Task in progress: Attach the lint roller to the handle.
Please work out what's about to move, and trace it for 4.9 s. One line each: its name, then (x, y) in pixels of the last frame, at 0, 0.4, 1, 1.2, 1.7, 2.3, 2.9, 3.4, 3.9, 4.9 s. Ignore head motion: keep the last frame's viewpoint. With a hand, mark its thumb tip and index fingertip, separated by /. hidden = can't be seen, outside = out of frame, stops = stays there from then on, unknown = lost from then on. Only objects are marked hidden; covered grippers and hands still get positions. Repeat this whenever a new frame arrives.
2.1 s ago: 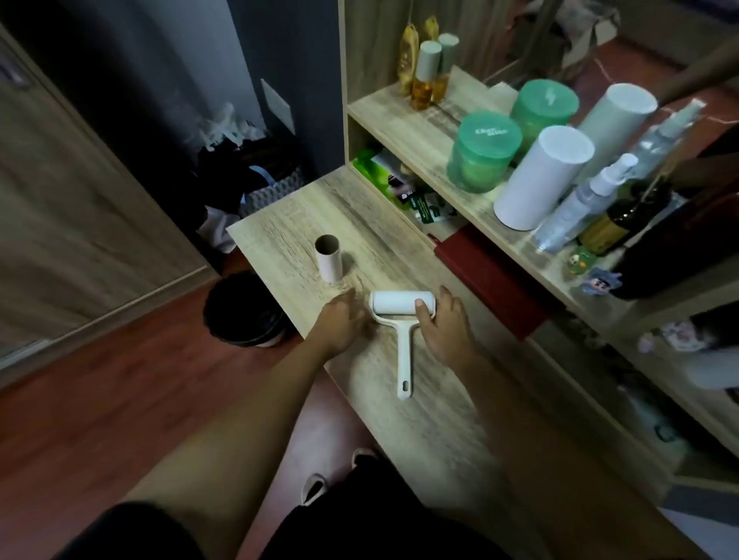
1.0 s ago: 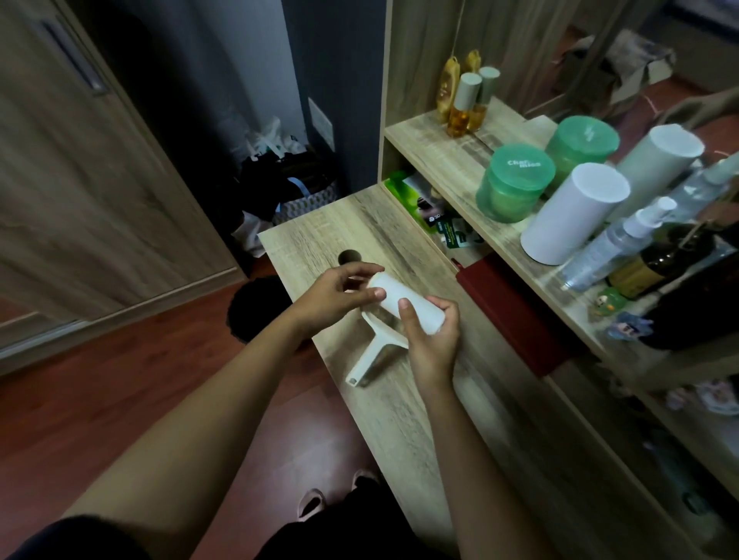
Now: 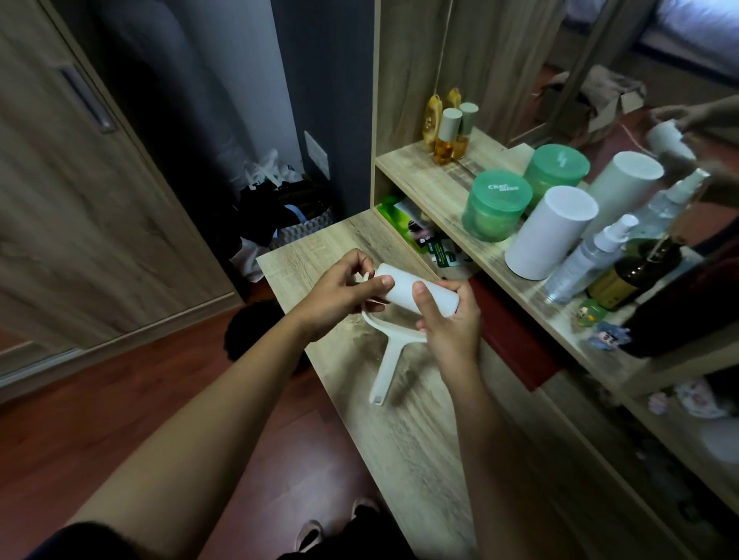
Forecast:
white plastic lint roller handle: (394, 346) (397, 348) (398, 359) (397, 354) (414, 349) (416, 358) (423, 365) (435, 363) (459, 395) (465, 399)
white lint roll: (417, 291) (425, 294) (407, 299) (403, 297) (409, 289) (405, 301) (391, 304) (386, 289) (404, 301) (391, 317)
left hand: (388, 278)/(374, 273) (399, 278)/(400, 264) (393, 281)/(389, 264) (386, 275)/(389, 267) (389, 276)/(395, 270) (397, 288)/(387, 293) (383, 291)/(396, 291) (377, 280)/(385, 280) (396, 290)/(401, 289) (384, 307)/(393, 304)
right hand: (418, 283)/(434, 286) (426, 288)/(442, 293) (410, 294)/(425, 287) (435, 297)/(433, 286) (461, 288)/(446, 262) (453, 296)/(436, 278) (445, 291)/(424, 275) (452, 302)/(452, 312) (464, 347)/(469, 358) (418, 330)/(420, 291)

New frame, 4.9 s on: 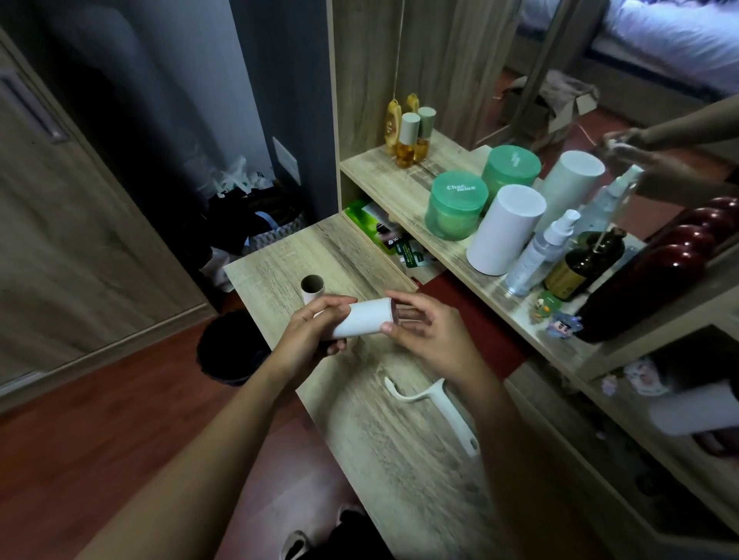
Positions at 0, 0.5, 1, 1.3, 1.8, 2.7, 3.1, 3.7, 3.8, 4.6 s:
white lint roll: (356, 319) (330, 324) (320, 334) (321, 337) (362, 334) (373, 324) (382, 316) (381, 314) (362, 314) (218, 370)
round white end cap: (393, 312) (385, 317) (380, 344) stops
round white end cap: hidden hidden hidden hidden hidden (338, 331) (330, 348) (349, 362) stops
left hand: (348, 309)/(358, 306) (315, 315)/(324, 313) (308, 325)/(314, 321) (304, 329)/(314, 321) (345, 331)/(342, 303) (350, 333)/(338, 313) (342, 351)/(330, 328) (352, 361)/(332, 340) (329, 359)/(312, 342) (164, 337)/(156, 330)
right hand: (382, 330)/(383, 291) (378, 338)/(377, 302) (384, 354)/(369, 335) (392, 346)/(372, 318) (366, 353)/(360, 308) (384, 335)/(378, 303) (391, 328)/(388, 298) (376, 325)/(382, 297) (351, 330)/(363, 304) (172, 359)/(201, 362)

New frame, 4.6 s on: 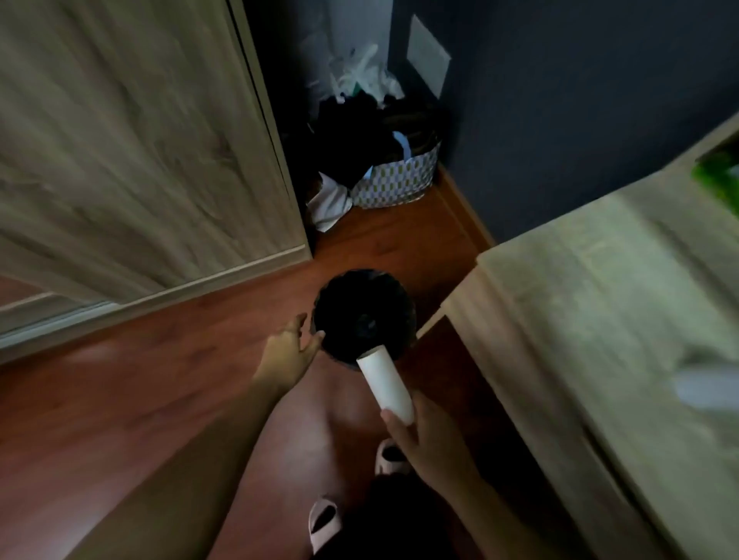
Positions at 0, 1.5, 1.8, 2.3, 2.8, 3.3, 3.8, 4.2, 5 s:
white lint roll: (386, 384) (369, 328) stops
white lint roll: (708, 388) (708, 388) (708, 388) (708, 388) (708, 388) outside outside outside outside
right hand: (384, 410)/(394, 394) (352, 314)/(386, 289) (458, 387)/(490, 319) outside outside outside outside outside outside

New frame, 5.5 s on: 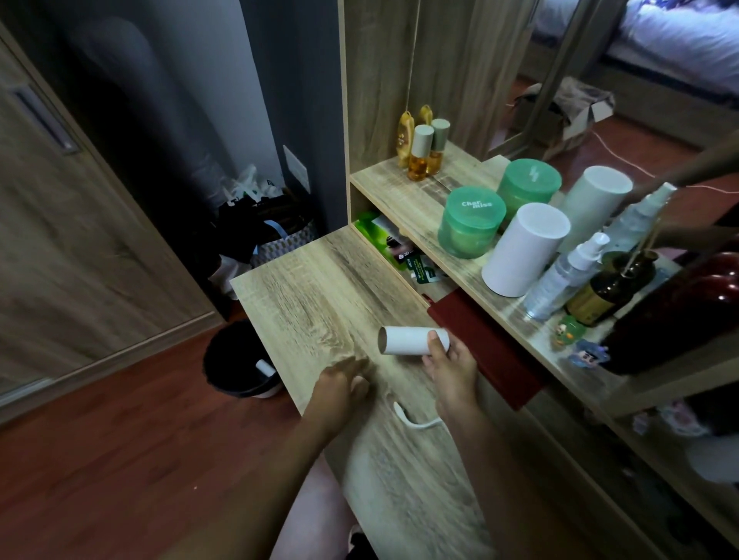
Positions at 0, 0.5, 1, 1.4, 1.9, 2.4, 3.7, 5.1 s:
white plastic lint roller handle: (423, 426) (423, 426) (423, 426) (423, 426) (423, 426) (423, 426) (433, 422) (399, 383)
white lint roll: (412, 341) (404, 333) (393, 323) (392, 323) (387, 315) (357, 314) (373, 335) (360, 348)
round white end cap: (447, 341) (438, 331) (418, 319) (416, 321) (421, 317) (389, 326) (389, 340) hidden
round white end cap: (351, 362) (344, 335) (358, 326) (365, 326) (356, 313) (326, 302) hidden hidden
left hand: (365, 378)/(368, 370) (351, 339)/(341, 332) (363, 336)/(354, 321) (372, 338)/(366, 323) (362, 327)/(357, 307) (350, 303)/(333, 298) (365, 324)/(361, 331) (362, 336)/(366, 311)
right hand: (431, 335)/(437, 329) (426, 323)/(425, 317) (410, 313)/(400, 308) (411, 312)/(399, 308) (413, 310)/(408, 305) (389, 330)/(394, 320) (445, 397)/(456, 416) (407, 336)/(409, 352)

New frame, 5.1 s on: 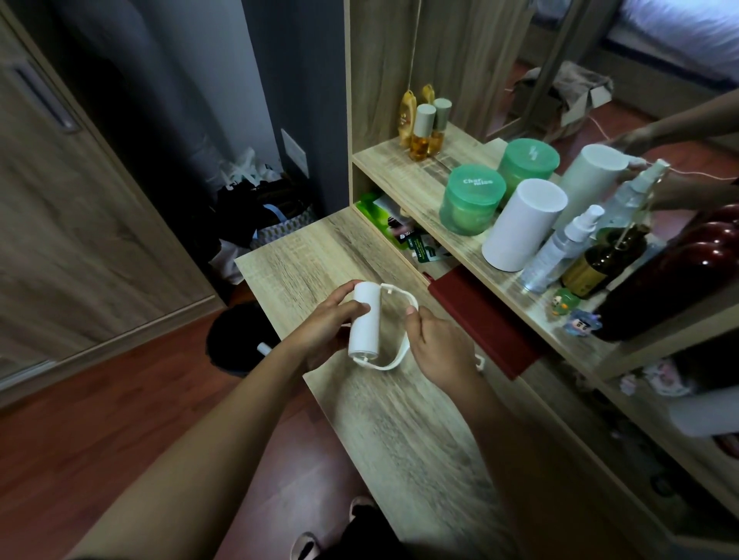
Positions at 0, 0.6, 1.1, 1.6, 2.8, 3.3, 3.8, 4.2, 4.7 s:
white plastic lint roller handle: (404, 346) (390, 343) (389, 356) (389, 355) (388, 350) (387, 337) (384, 335) (380, 342) (383, 335)
white lint roll: (365, 320) (361, 313) (363, 321) (361, 319) (360, 303) (364, 291) (347, 290) (357, 285) (368, 277)
left hand: (368, 307)/(370, 284) (363, 298)/(372, 282) (374, 300)/(373, 287) (373, 297)/(371, 279) (381, 311)/(365, 263) (382, 308)/(376, 253) (372, 303)/(355, 266) (378, 303)/(365, 261) (365, 284)/(332, 207)
right hand: (410, 306)/(412, 322) (399, 303)/(403, 316) (400, 299)/(401, 308) (400, 295)/(400, 301) (403, 276)/(397, 283) (401, 271)/(389, 285) (389, 301)/(384, 261) (383, 313)/(380, 276) (378, 326)/(370, 344)

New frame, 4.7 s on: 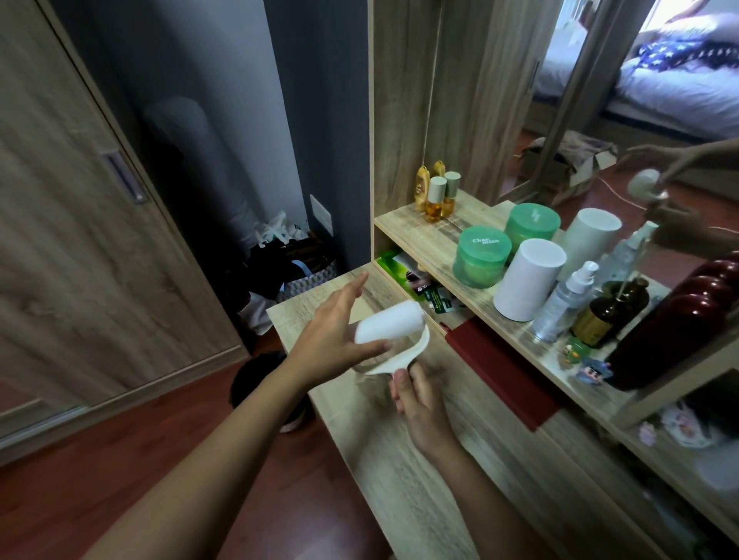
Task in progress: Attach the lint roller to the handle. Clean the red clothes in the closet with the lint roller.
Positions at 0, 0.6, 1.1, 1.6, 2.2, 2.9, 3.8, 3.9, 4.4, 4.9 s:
white plastic lint roller handle: (402, 363) (364, 345) (179, 302) (125, 229) (160, 154) (76, 148) outside outside outside outside
white lint roll: (389, 323) (351, 310) (166, 274) (113, 204) (152, 133) (64, 127) outside outside outside outside
wooden sliding wardrobe door: (104, 242) (104, 242) (104, 242) (104, 242) outside outside outside outside outside outside
left hand: (386, 329)/(359, 264) (344, 328)/(332, 290) (75, 279)/(70, 256) (64, 242)/(60, 224) (120, 188)/(123, 189) (41, 209)/(39, 214) outside outside outside outside
right hand: (398, 368)/(390, 386) (352, 350)/(348, 369) (174, 306)/(174, 325) (118, 225)/(118, 238) (152, 152)/(157, 171) (73, 149)/(70, 162) outside outside outside outside

